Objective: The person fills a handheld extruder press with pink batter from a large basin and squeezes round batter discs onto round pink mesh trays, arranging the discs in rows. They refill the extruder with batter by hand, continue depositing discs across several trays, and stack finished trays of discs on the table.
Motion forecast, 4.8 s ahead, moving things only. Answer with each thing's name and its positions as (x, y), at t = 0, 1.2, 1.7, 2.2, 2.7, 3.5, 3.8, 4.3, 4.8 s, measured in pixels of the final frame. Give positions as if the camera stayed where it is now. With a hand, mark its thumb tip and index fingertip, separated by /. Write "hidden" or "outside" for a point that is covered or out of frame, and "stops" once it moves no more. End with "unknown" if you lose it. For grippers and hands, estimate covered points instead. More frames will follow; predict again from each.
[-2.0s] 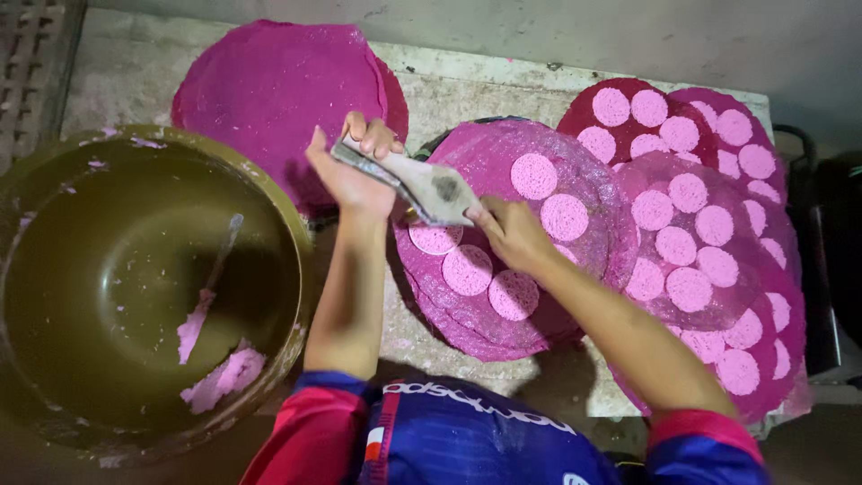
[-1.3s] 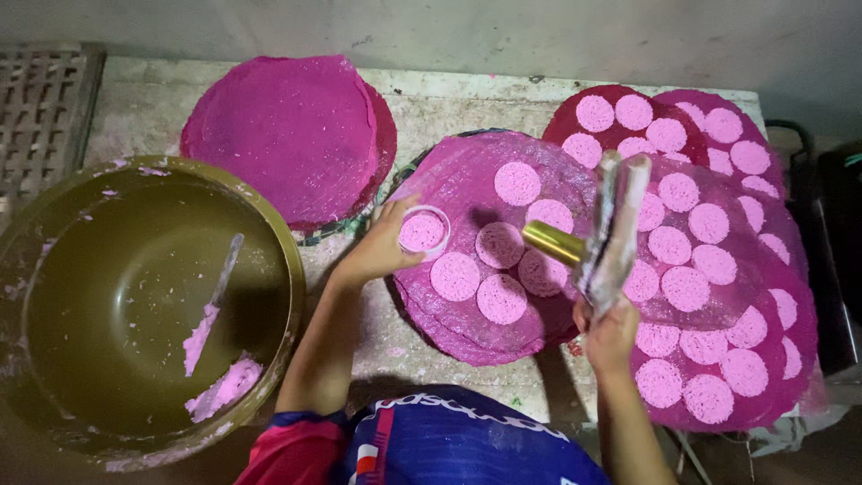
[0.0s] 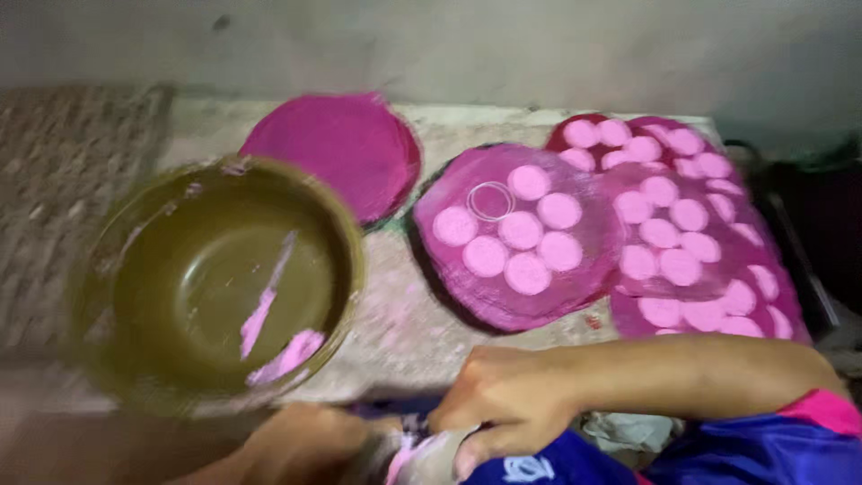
metal extruder press with brass nozzle: (420, 455) (169, 361) (170, 353) (184, 348) (249, 316) (216, 308) (252, 299) (133, 270) (159, 259)
batter-coated metal knife: (268, 296) (319, 301) (332, 344) (348, 365) (314, 348) (239, 310) (277, 314) (221, 324) (244, 308)
left hand: (366, 462)/(405, 438) (145, 343)/(149, 323) (156, 340)/(149, 319) (196, 332)/(162, 313) (264, 325)/(241, 273) (226, 312)/(210, 282) (247, 305)/(226, 257) (162, 270)/(74, 240) (173, 261)/(123, 236)
right hand: (470, 476)/(481, 440) (332, 289)/(341, 287) (349, 343)/(353, 340) (360, 359)/(369, 356) (283, 328)/(287, 311) (294, 328)/(282, 303) (267, 340)/(251, 312) (256, 338)/(237, 320) (277, 326)/(265, 309)

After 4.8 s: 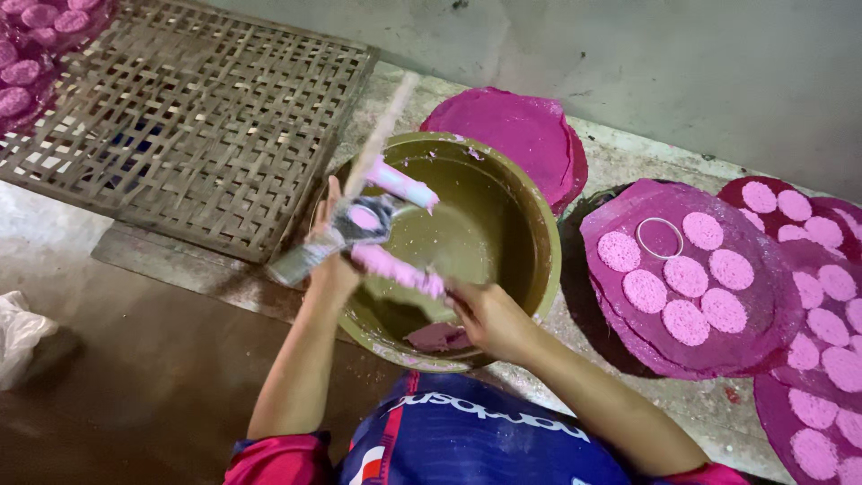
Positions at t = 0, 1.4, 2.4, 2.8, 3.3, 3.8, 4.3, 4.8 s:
metal extruder press with brass nozzle: (361, 213) (667, 358) (811, 343) (775, 335) (708, 357) (684, 296) (690, 287) (690, 296)
batter-coated metal knife: (420, 279) (449, 279) stops
round pink mesh tray with batter discs: (688, 276) (688, 276) (679, 284) (717, 275) stops
left hand: (370, 218)/(342, 185) (637, 375)/(647, 349) (568, 284)/(563, 277) (590, 332)/(590, 307) (645, 248)/(706, 238) (589, 216)/(603, 224) (605, 208)/(616, 218) (603, 222)/(615, 227)
right hand: (452, 306)/(442, 287) (751, 431)/(688, 332) (797, 422)/(750, 377) (781, 411)/(729, 369) (753, 391)/(702, 416) (727, 319)/(723, 363) (730, 309)/(715, 323) (727, 312)/(727, 351)

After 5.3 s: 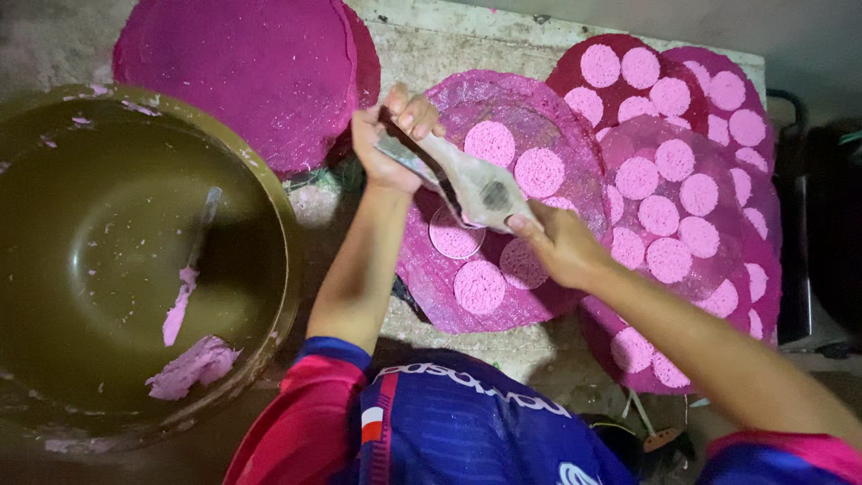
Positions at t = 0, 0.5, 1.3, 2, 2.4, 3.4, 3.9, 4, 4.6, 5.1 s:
metal extruder press with brass nozzle: (482, 195) (565, 198) (545, 201) (406, 196) (402, 170) (413, 161) (457, 154) (470, 159) (530, 196) (572, 232)
thin white ring mold: (457, 232) (459, 229) (401, 218) stops
left hand: (375, 109)/(392, 116) (459, 262)/(446, 189) (425, 231)/(380, 156) (255, 152)/(299, 166) (258, 126)/(297, 141) (280, 125)/(327, 122) (383, 226)/(376, 212) (402, 249)/(379, 234) (375, 217)/(370, 215) (410, 242)/(370, 165)
right hand: (513, 217)/(514, 219) (611, 268)/(558, 242) (581, 252)/(546, 259) (442, 198)/(460, 220) (436, 181)/(456, 188) (449, 166)/(466, 182) (501, 182)/(490, 206) (515, 196)/(489, 205) (568, 243)/(529, 242) (597, 292)/(558, 290)

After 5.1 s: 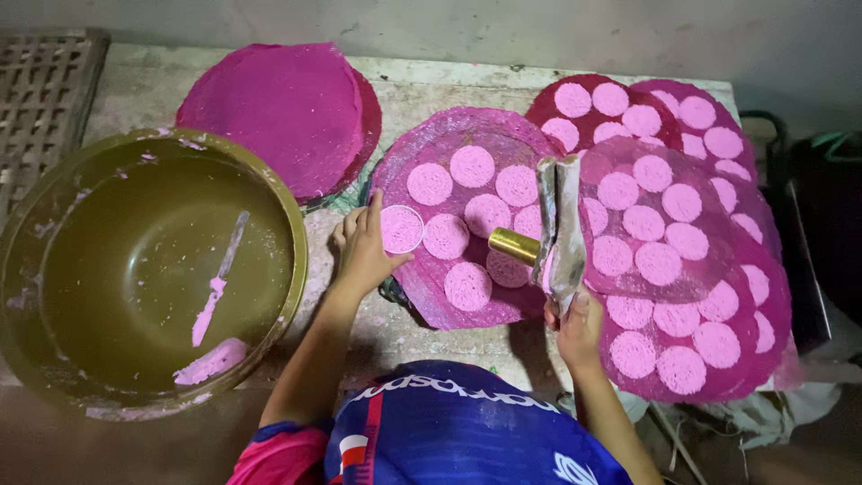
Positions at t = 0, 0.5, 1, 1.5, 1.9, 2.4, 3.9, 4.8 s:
metal extruder press with brass nozzle: (559, 242) (417, 175) (293, 165) (294, 177) stops
thin white ring mold: (399, 230) (374, 330) (324, 358) hidden hidden hidden hidden hidden
round pink mesh tray with batter discs: (474, 218) (474, 218) (474, 218) (479, 227) (470, 219) (466, 210) (617, 329) (621, 323)
left hand: (411, 260)/(373, 191) (379, 362)/(363, 291) (337, 385)/(319, 318) (384, 276)/(391, 254) (411, 182)/(405, 168) (403, 164)/(394, 159) (552, 262)/(549, 254) (477, 226)/(479, 221)
right hand: (586, 294)/(553, 299) (426, 233)/(430, 212) (282, 194)/(288, 179) (586, 226)/(596, 215) (574, 238)/(587, 227) (569, 220)/(579, 198) (755, 367)/(764, 360) (577, 352)/(558, 350)

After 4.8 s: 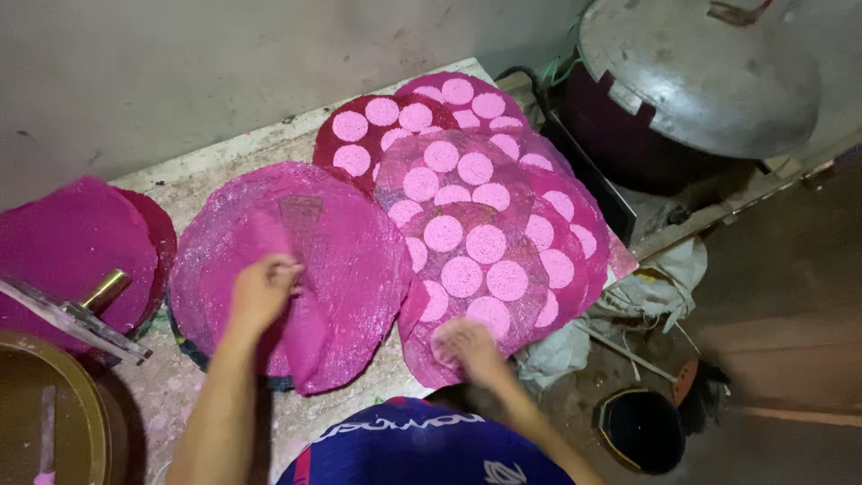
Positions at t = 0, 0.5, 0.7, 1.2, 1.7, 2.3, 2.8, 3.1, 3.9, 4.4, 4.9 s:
metal extruder press with brass nozzle: (81, 317) (81, 317) (81, 317) (81, 317) (81, 317) (81, 317) (81, 317) (81, 317) (81, 317) (81, 317) (62, 291)
round pink mesh tray with batter discs: (471, 283) (457, 273) stops
round pink mesh sheets: (290, 269) (271, 274) (259, 275) (260, 275) (263, 274) (264, 251) (271, 251) (288, 262) (265, 242) stops
small pink batter disc: hidden hidden hidden hidden (385, 301) (383, 291) (383, 297) (413, 275) (369, 212) outside hidden
left hand: (294, 267)/(297, 261) (186, 337)/(184, 336) (179, 349)/(178, 345) (209, 341)/(205, 339) (212, 356)/(210, 353) (180, 281)/(137, 271) (184, 257)/(141, 260) (193, 289)/(181, 283) (244, 321)/(218, 306) (200, 468)/(197, 439) outside
right hand: (447, 329)/(433, 335) (334, 322)/(326, 312) (332, 330)/(320, 323) (379, 358)/(385, 328) (388, 306)/(399, 282) (376, 253)/(365, 262) (357, 256)/(367, 268) (390, 257)/(397, 254) (364, 209)/(352, 172) outside (89, 305)/(98, 280)

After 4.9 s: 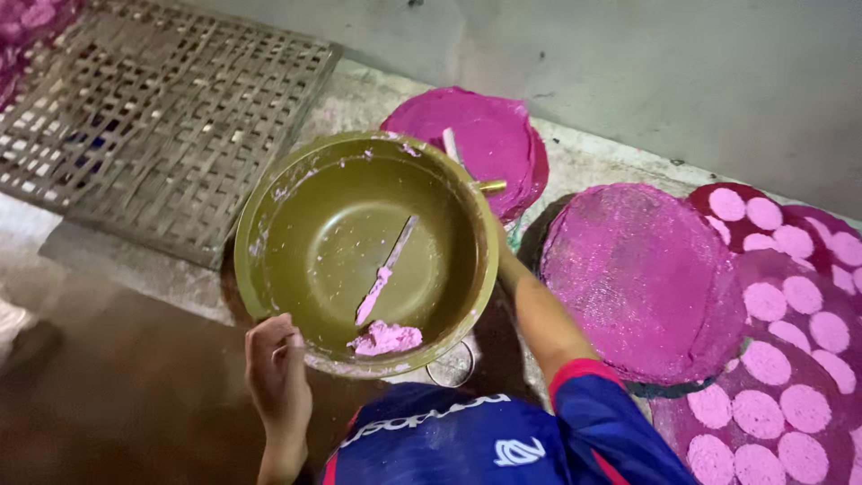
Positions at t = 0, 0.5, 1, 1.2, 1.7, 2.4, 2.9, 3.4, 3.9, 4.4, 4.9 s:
metal extruder press with brass nozzle: (471, 186) (445, 303) (445, 439) (404, 432) (344, 290) (270, 294) (275, 290) (283, 278) (363, 297) (350, 301) (351, 297)
batter-coated metal knife: (385, 269) (385, 269) (385, 269) (385, 269) (406, 282) (436, 299) (414, 347) (456, 310) (410, 300) (413, 307) (410, 312)
left hand: (295, 335)/(286, 318) (453, 308)/(451, 290) (395, 417)/(417, 405) (362, 394)/(398, 374) (342, 328)/(370, 329) (306, 314)/(305, 310) (315, 305)/(316, 303) (309, 270)/(293, 251) (383, 316)/(385, 283) (367, 309)/(360, 258) (365, 305)/(360, 255)
right hand: (463, 203)/(475, 190) (506, 339)/(494, 306) (497, 446)/(519, 409) (485, 440)/(503, 413) (434, 212)/(391, 202) (454, 301)/(460, 296) (444, 363)/(429, 341) (500, 323)/(485, 305) (401, 326)/(388, 305) (395, 331)/(393, 313) (394, 328)/(389, 305)

